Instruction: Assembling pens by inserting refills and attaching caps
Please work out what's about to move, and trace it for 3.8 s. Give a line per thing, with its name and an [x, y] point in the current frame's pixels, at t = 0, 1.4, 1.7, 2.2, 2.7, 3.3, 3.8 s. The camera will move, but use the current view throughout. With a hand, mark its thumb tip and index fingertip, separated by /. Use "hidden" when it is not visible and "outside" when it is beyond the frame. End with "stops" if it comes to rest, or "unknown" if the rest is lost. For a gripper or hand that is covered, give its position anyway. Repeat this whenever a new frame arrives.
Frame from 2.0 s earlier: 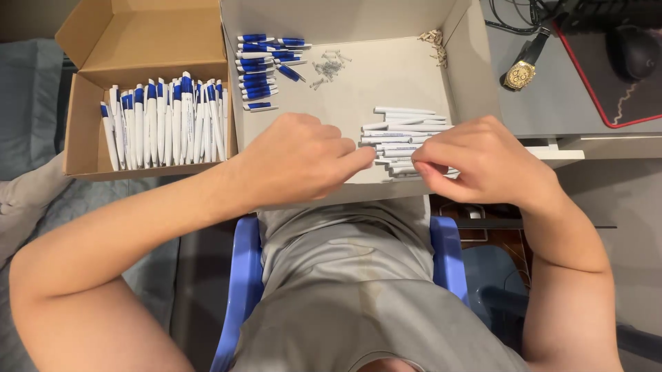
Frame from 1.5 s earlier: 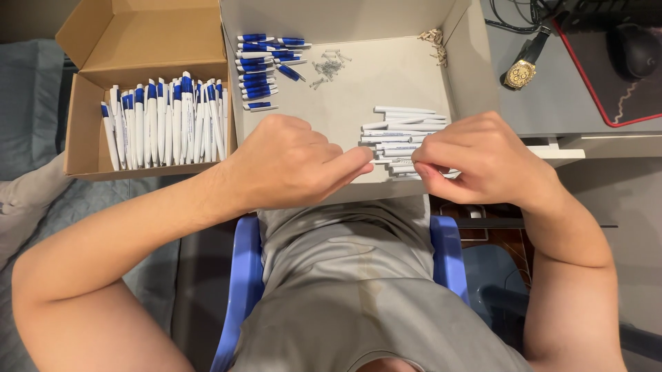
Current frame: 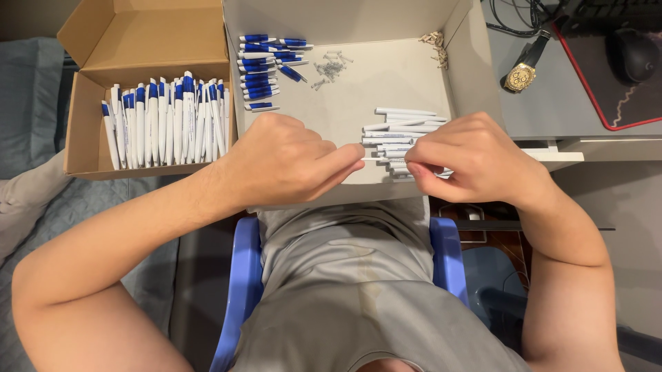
thin white pen refill: [357, 159] [359, 161] [366, 167] [363, 174] stops
left hand: [353, 152]/[338, 160] [357, 159]/[355, 156] [371, 166]/[369, 160] [367, 182]/[379, 167] [374, 202]/[372, 184] outside/[202, 350] unknown
right hand: [410, 160]/[430, 172] [405, 161]/[424, 174] [397, 166]/[414, 177] [386, 177]/[400, 181] [393, 176]/[379, 174] [386, 176]/[376, 176] [386, 173]/[376, 173]

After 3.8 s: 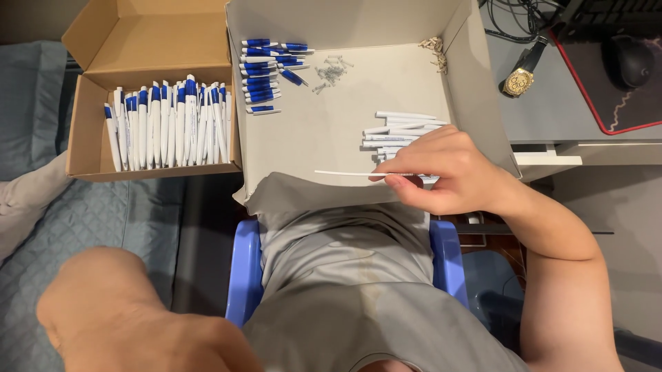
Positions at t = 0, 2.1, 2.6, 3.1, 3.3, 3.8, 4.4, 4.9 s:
thin white pen refill: [364, 174] [366, 170] [365, 166] [365, 162] [361, 159] [361, 150] [354, 153] [355, 172]
small metal spring: hidden hidden hidden hidden [393, 158] [393, 146] [385, 151] [388, 178]
right hand: [388, 175]/[378, 176] [392, 168]/[376, 175] [396, 168]/[382, 168] [390, 166]/[373, 161] [387, 164]/[384, 167] [377, 179]/[378, 166] [386, 158]/[365, 152] [389, 173]/[379, 173]

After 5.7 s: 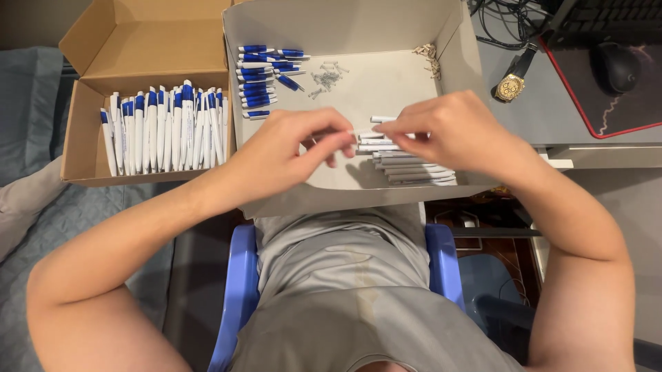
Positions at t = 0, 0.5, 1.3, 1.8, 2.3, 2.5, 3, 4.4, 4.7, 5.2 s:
thin white pen refill: [323, 138] [316, 107] [318, 113] [321, 118] [323, 122] [323, 122] [332, 128] [334, 150] [335, 150] [338, 158]
small metal spring: [365, 145] [332, 91] [334, 100] [338, 106] [341, 112] [342, 112] [349, 124] hidden [357, 151] [356, 157]
white pen barrel: [395, 120] [395, 120] [400, 120] [404, 118] [406, 108] [406, 102] [391, 122] [396, 152] [399, 154] [395, 159]
left hand: [351, 141]/[355, 152] [336, 142]/[310, 130] [332, 153]/[314, 137] [329, 146]/[313, 139] [337, 152]/[313, 142] [341, 150]/[309, 139] [341, 129]/[317, 145] [346, 151]/[347, 151] [345, 152]/[343, 154] [356, 166]/[356, 154]
right hand: [393, 132]/[378, 135] [411, 112]/[419, 122] [407, 119]/[406, 120] [412, 118]/[411, 117] [413, 113]/[414, 109] [411, 109]/[414, 99] [404, 113]/[414, 115] [395, 154]/[367, 145] [398, 152]/[370, 142] [387, 162]/[372, 154]

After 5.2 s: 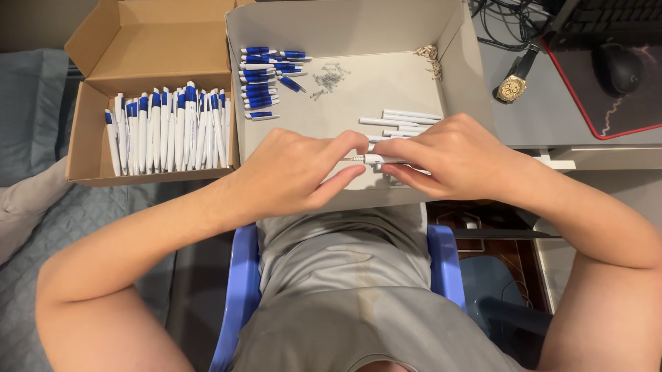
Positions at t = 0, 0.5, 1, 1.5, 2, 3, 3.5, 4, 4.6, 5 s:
white pen barrel: [397, 160] [388, 165] [375, 167] [376, 168] [371, 167] [360, 158] [354, 159] [338, 157] stops
left hand: [358, 167]/[358, 155] [357, 164]/[353, 160] [344, 165]/[336, 159] [348, 161]/[338, 155] [347, 156]/[337, 153] [333, 156]/[332, 150] [332, 156]/[332, 149] [325, 155]/[332, 144] stops
right hand: [389, 163]/[374, 155] [383, 168]/[396, 165] [414, 80]/[401, 76] [423, 67]/[434, 74] [448, 59]/[448, 65] [449, 59]/[444, 71] [405, 89]/[416, 83] [404, 119]/[408, 121] [406, 118]/[410, 120] [399, 118]/[408, 115]

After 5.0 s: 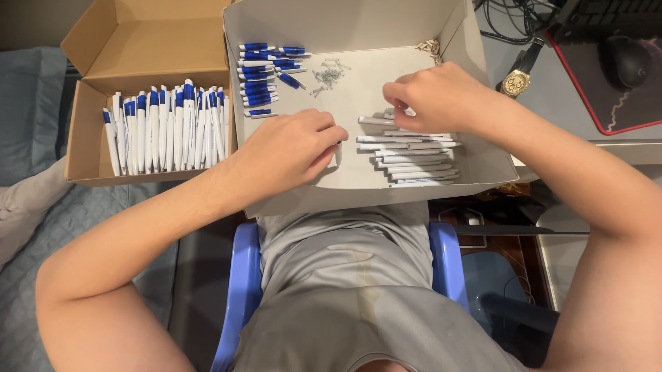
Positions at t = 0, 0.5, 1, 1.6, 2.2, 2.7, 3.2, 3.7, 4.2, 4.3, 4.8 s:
small cream plastic click piece: [381, 120] [366, 139] [352, 152] hidden hidden hidden hidden hidden hidden hidden hidden
blue pen cap with white tip: [260, 112] [260, 112] [260, 112] [260, 112] [260, 112] hidden hidden hidden [269, 113] [276, 109] [292, 119]
left hand: [328, 148]/[332, 143] [338, 152]/[336, 150] [340, 159]/[342, 161] [338, 161]/[339, 164] [339, 164]/[339, 164] [290, 94]/[269, 101] [237, 97]/[255, 106] [245, 103]/[255, 115] [259, 107]/[258, 109] [274, 111]/[264, 105] [294, 121]/[279, 113]
right hand: [399, 112]/[408, 109] [376, 138]/[376, 139] [367, 154]/[364, 157] [363, 155]/[362, 157] [360, 155]/[359, 158] [364, 142]/[361, 149] [387, 126]/[367, 142] [383, 126]/[363, 144] [376, 128]/[352, 140] [377, 129]/[351, 139] [349, 150]/[346, 147]

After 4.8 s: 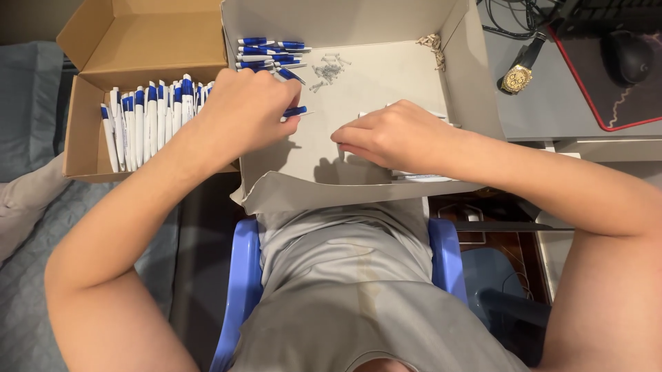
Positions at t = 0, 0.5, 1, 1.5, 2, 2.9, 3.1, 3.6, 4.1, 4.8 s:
white pen barrel: [340, 151] [407, 146] [448, 196] [414, 187] [413, 184] hidden hidden [407, 182] [411, 183] [412, 193]
blue pen cap with white tip: [293, 113] [307, 99] [336, 180] [378, 197] [378, 181] [371, 177] [370, 178] [373, 179] [375, 181] [379, 189]
left hand: [295, 115]/[280, 107] [307, 101]/[300, 91] [335, 179]/[337, 171] [374, 198]/[378, 189] [379, 182]/[380, 175] [369, 177]/[372, 170] [369, 178]/[374, 172] [368, 178]/[379, 174] [366, 179]/[376, 176] [374, 187]/[382, 184]
right hand: [350, 145]/[347, 142] [415, 122]/[390, 121] [447, 169]/[432, 174] [412, 175]/[401, 174] [401, 176]/[390, 168] [390, 176]/[381, 167] [389, 176]/[378, 169] [388, 177]/[374, 170] [381, 181]/[389, 171] [389, 184]/[390, 188]

